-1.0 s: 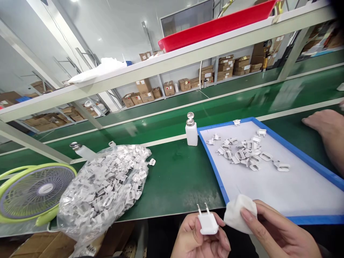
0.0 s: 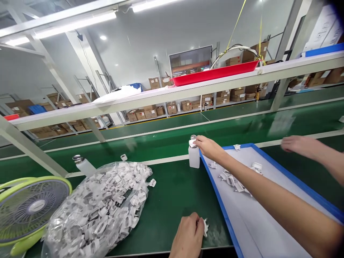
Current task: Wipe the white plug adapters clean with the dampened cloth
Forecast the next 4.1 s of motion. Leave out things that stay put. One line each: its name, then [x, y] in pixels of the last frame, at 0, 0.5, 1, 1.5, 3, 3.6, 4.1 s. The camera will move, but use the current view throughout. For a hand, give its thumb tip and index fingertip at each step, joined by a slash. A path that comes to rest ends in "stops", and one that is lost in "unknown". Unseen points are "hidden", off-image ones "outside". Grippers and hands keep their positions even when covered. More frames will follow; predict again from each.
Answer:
white wiping cloth: [192, 143] [193, 144] [193, 143] [193, 143] [205, 231] [205, 226] [204, 232]
white plug adapter: [205, 227] [203, 224] [200, 218] [200, 219] [196, 229] [196, 226] [196, 230]
left hand: [200, 217]/[200, 233] [198, 214]/[199, 227] [196, 214]/[198, 214] [199, 225]/[203, 211] [192, 230]/[200, 219] [193, 238]/[199, 225] [195, 235]/[201, 224]
right hand: [194, 145]/[194, 142] [194, 150]/[194, 146] [193, 150]/[193, 146] [193, 149]/[193, 145] [206, 249]/[199, 225] [207, 245]/[198, 225] [206, 248]/[197, 232]

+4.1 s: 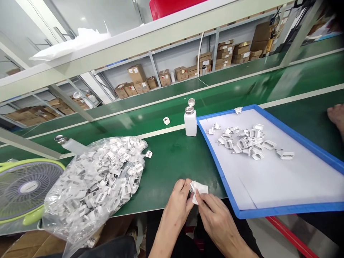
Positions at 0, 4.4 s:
white plug adapter: [191, 190] [235, 235]
left hand: [191, 194]/[196, 185] [225, 240]/[229, 223]

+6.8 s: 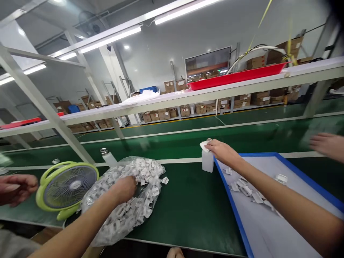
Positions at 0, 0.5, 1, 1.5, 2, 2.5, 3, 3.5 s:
white wiping cloth: [205, 145] [207, 148] [206, 147] [207, 145] [216, 161] [227, 219] [207, 233] [209, 235]
white plug adapter: [165, 180] [165, 180] [174, 188] [185, 198] [198, 209] [203, 229] [200, 230] [200, 228]
left hand: [145, 174]/[143, 181] [163, 201]/[170, 194] [180, 183]/[177, 180] [196, 212]/[206, 215] [198, 214]/[199, 205] [198, 235]/[204, 222] [193, 231]/[206, 223] [195, 232]/[205, 222]
right hand: [207, 149]/[207, 145] [208, 152]/[207, 149] [208, 153]/[207, 149] [207, 153]/[206, 148] [216, 160]/[213, 161] [228, 228]/[221, 215] [211, 247]/[199, 232] [211, 255]/[199, 234]

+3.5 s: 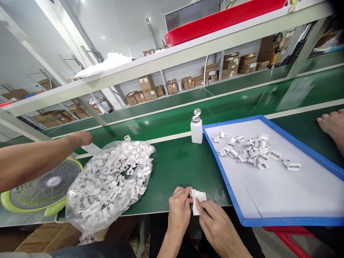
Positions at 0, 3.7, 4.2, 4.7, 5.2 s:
white wiping cloth: [199, 200] hidden hidden [222, 196] [203, 191]
white plug adapter: [191, 195] [246, 175] stops
left hand: [187, 200]/[195, 189] [155, 163]/[150, 157] [132, 164]/[128, 161] [196, 201]/[201, 186] [200, 201]/[209, 191]

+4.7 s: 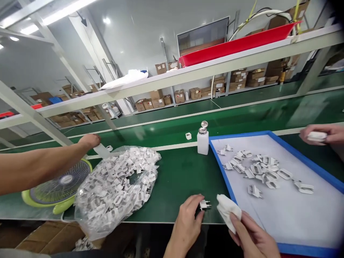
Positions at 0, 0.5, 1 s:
white wiping cloth: [228, 211] [209, 203] [209, 210]
left hand: [200, 213]/[206, 198] [205, 214]/[214, 204] [197, 217]/[204, 201]
right hand: [226, 214]/[222, 208] [214, 212]/[204, 204] [215, 224]/[202, 208]

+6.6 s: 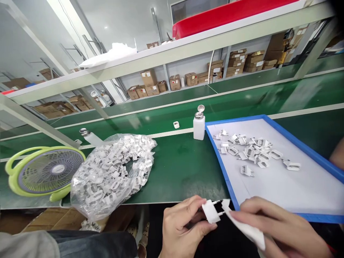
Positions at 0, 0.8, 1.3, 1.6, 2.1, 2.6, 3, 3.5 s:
white wiping cloth: [248, 229] [227, 112] [197, 113] [198, 115] [197, 115] [197, 115] [215, 142] [202, 190]
white plug adapter: [211, 211] [199, 188] [199, 188] [199, 189] [198, 188] [198, 189] [199, 187] [196, 188]
left hand: [218, 224]/[212, 205] [198, 192]/[200, 183] [200, 194]/[200, 185] [200, 194]/[200, 185] [201, 194]/[201, 186] [200, 195]/[201, 187] [199, 194]/[200, 185] [193, 192]/[202, 186]
right hand: [253, 226]/[233, 216] [229, 110]/[221, 118] [199, 120]/[198, 117] [199, 122]/[197, 119] [200, 121]/[197, 118] [199, 119]/[199, 116] [217, 139]/[212, 144] [209, 200]/[197, 189]

